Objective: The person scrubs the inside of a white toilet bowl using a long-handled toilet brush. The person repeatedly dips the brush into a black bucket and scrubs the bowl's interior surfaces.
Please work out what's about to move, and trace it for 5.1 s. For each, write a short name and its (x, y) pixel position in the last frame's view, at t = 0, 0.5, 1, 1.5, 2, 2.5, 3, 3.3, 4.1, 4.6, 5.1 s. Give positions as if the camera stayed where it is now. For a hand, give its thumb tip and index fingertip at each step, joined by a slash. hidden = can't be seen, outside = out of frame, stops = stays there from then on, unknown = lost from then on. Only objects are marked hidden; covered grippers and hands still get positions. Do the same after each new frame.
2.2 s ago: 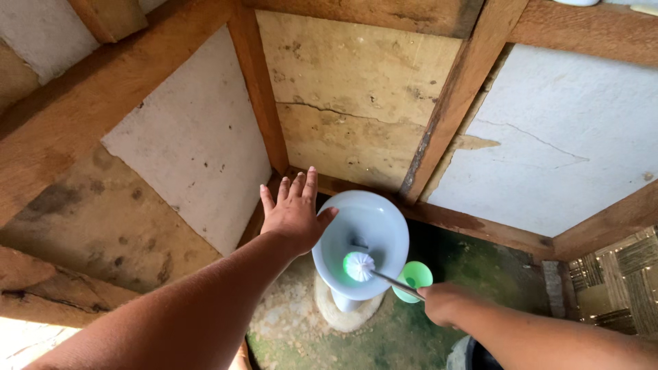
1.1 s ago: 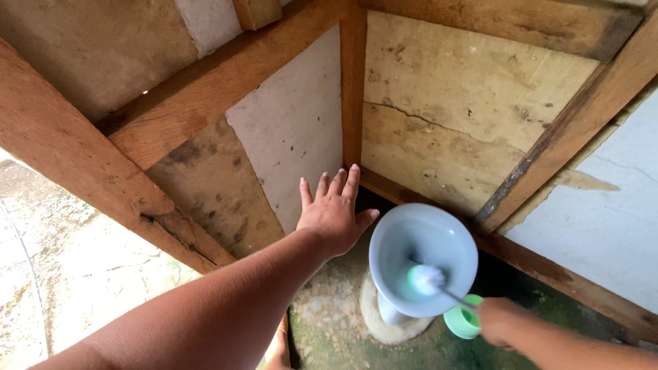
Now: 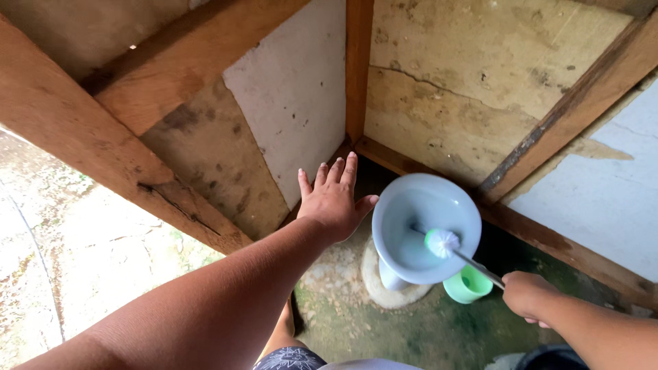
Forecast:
long-handled toilet brush with white and green bristles: (474, 264) (436, 264) (418, 253) (416, 257) (427, 256) (464, 242) (424, 268) (426, 247) (415, 269) (416, 258) (415, 286)
left hand: (377, 197)/(349, 152) (382, 202)/(358, 160) (384, 202)/(364, 161) (386, 207)/(367, 167) (387, 209)/(368, 171) (391, 210)/(373, 171) (391, 210)/(371, 172) (389, 210)/(368, 171) (386, 212)/(367, 175) stops
right hand: (512, 291)/(500, 288) (472, 296)/(460, 285) (451, 290)/(442, 276) (443, 296)/(434, 282) (456, 296)/(449, 288) (506, 275)/(493, 269) (462, 323)/(461, 300) (452, 295)/(446, 284) (432, 328)/(440, 299) (426, 309)/(429, 287) (441, 366)/(446, 333)

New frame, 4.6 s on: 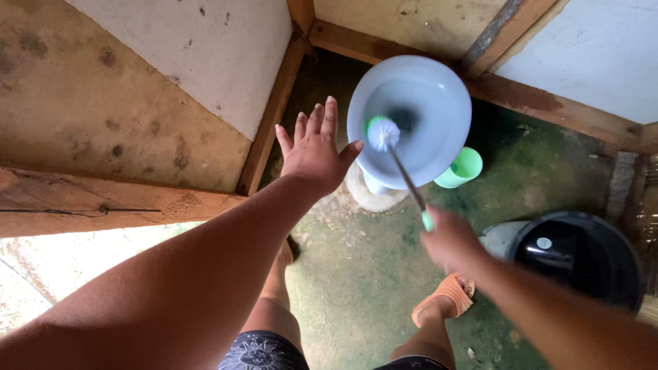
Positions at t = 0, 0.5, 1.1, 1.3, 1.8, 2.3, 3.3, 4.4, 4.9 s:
long-handled toilet brush with white and green bristles: (406, 178) (409, 210) (406, 183) (406, 162) (405, 131) (402, 129) (408, 108) (461, 113) (470, 120)
left hand: (363, 142)/(330, 97) (358, 140)/(324, 95) (357, 138)/(322, 94) (357, 137)/(323, 93) (356, 139)/(322, 94) (355, 138)/(321, 95) (354, 134)/(319, 91) (359, 126)/(324, 81) (358, 124)/(324, 79)
right hand: (424, 230)/(424, 205) (447, 285)/(448, 250) (442, 254)/(442, 217) (431, 223)/(434, 192) (411, 187)/(418, 162) (408, 184)/(418, 158) (450, 169)/(440, 139) (485, 165)/(484, 133) (496, 171)/(501, 143)

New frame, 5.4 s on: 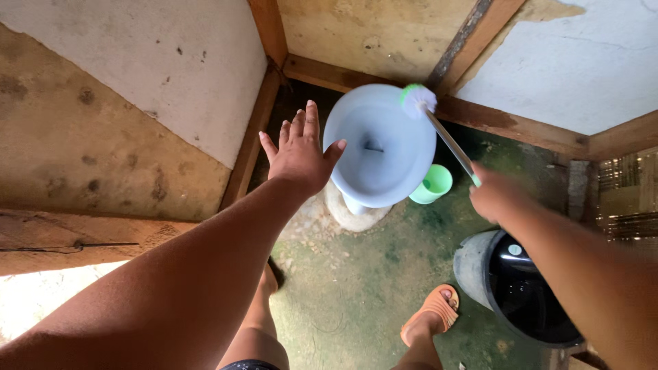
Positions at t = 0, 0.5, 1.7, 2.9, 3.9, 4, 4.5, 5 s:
long-handled toilet brush with white and green bristles: (448, 140) (446, 122) (441, 132) (469, 188) (451, 150) (461, 159) (466, 169) (462, 171)
left hand: (344, 142)/(309, 102) (356, 139)/(324, 97) (361, 133)/(329, 91) (372, 138)/(339, 96) (376, 143)/(344, 103) (376, 144)/(344, 105) (386, 148)/(355, 109) (388, 147)/(357, 107)
right hand: (473, 191)/(477, 162) (473, 172)/(477, 143) (467, 185)/(469, 155) (504, 247)/(505, 214) (494, 189)/(491, 171) (509, 208)/(506, 189) (501, 215)/(495, 191) (497, 228)/(494, 203)

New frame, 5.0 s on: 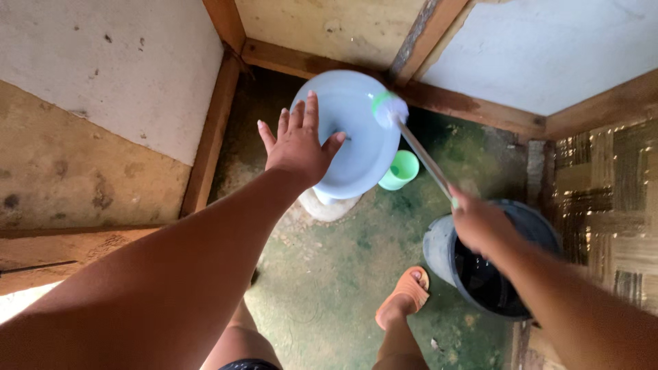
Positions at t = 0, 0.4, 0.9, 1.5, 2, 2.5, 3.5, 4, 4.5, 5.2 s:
long-handled toilet brush with white and green bristles: (423, 155) (462, 134) (446, 166) (427, 156) (430, 173) (447, 156) (426, 150) (427, 156) (422, 161) (416, 119)
left hand: (343, 135)/(309, 93) (353, 135)/(321, 92) (360, 129)/(330, 86) (354, 122)/(326, 83) (352, 119)/(322, 76) (349, 113)/(314, 62) (340, 105)/(301, 48) (336, 105)/(299, 51) (344, 104)/(309, 54) (352, 108)/(315, 55)
right hand: (457, 210)/(454, 186) (502, 184)/(500, 169) (484, 172)/(485, 173) (453, 150)/(454, 157) (464, 174)/(468, 178) (480, 145)/(504, 158) (466, 171)/(456, 162) (469, 187)/(461, 175) (467, 201)/(457, 183) (453, 158)/(443, 141)

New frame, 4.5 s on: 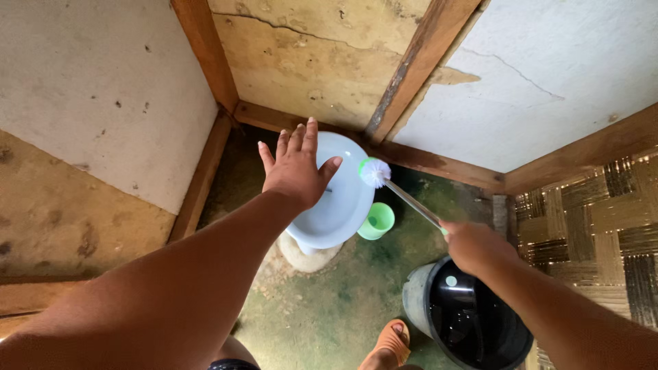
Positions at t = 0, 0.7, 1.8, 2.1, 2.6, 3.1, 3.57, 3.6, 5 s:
long-handled toilet brush with white and green bristles: (412, 201) (404, 165) (414, 169) (415, 178) (421, 184) (423, 185) (427, 197) (425, 193) (424, 190)
left hand: (339, 157)/(310, 118) (346, 161)/(315, 120) (330, 156)/(293, 115) (330, 156)/(293, 114) (334, 165)/(300, 123) (334, 164)/(303, 122) (340, 163)/(307, 121) (340, 163)/(307, 120) (331, 172)/(298, 133)
right hand: (454, 237)/(445, 221) (438, 198)/(429, 183) (455, 194)/(447, 182) (453, 202)/(439, 186) (466, 212)/(449, 195) (464, 219)/(455, 197) (464, 229)/(455, 208) stops

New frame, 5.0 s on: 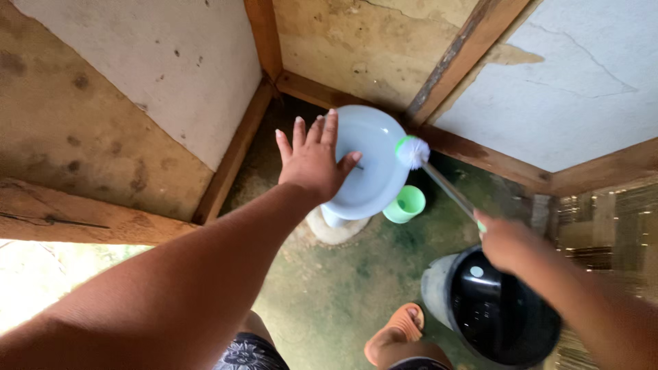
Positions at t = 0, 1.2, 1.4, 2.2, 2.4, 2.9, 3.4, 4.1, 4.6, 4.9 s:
long-handled toilet brush with white and green bristles: (447, 187) (441, 225) (443, 186) (441, 223) (443, 207) (449, 201) (459, 177) (432, 144) (414, 143) (426, 157)
left hand: (360, 153)/(331, 109) (376, 152)/(350, 105) (381, 151)/(354, 104) (368, 159)/(341, 112) (368, 156)/(342, 110) (357, 151)/(332, 104) (351, 144)/(323, 99) (345, 143)/(313, 101) stops
right hand: (482, 234)/(474, 209) (489, 280)/(471, 253) (475, 231)/(469, 205) (484, 279)/(471, 252) (476, 256)/(469, 229) (479, 253)/(478, 222) (488, 222)/(486, 193) (447, 191)/(446, 169) (440, 186)/(437, 162) (442, 213)/(440, 185)

